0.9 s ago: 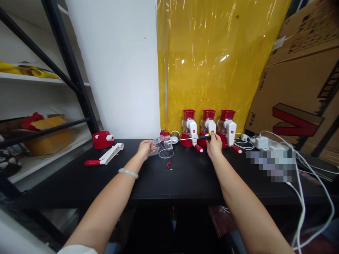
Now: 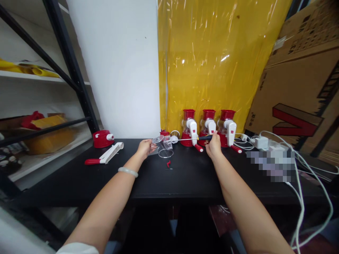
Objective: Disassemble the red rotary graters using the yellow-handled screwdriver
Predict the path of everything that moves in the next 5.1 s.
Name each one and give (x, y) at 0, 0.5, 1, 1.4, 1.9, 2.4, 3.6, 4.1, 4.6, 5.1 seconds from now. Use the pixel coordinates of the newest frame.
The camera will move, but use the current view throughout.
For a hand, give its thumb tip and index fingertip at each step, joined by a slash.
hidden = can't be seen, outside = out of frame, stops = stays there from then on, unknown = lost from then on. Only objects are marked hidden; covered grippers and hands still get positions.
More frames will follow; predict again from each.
right hand: (217, 130)/(212, 135) (214, 133)/(213, 135) (210, 134)/(214, 133) (215, 133)/(214, 134) (213, 135)/(214, 136) (213, 134)/(214, 134) (211, 132)/(213, 133) stops

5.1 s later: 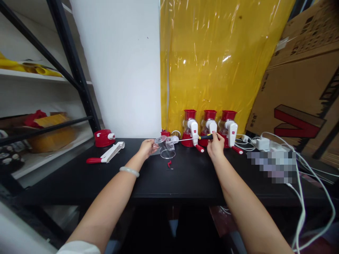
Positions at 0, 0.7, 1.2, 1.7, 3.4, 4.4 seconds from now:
right hand: (213, 132)/(216, 134) (214, 132)/(218, 135) (218, 132)/(215, 135) (214, 132)/(215, 136) (214, 135)/(215, 135) (219, 136)/(215, 133)

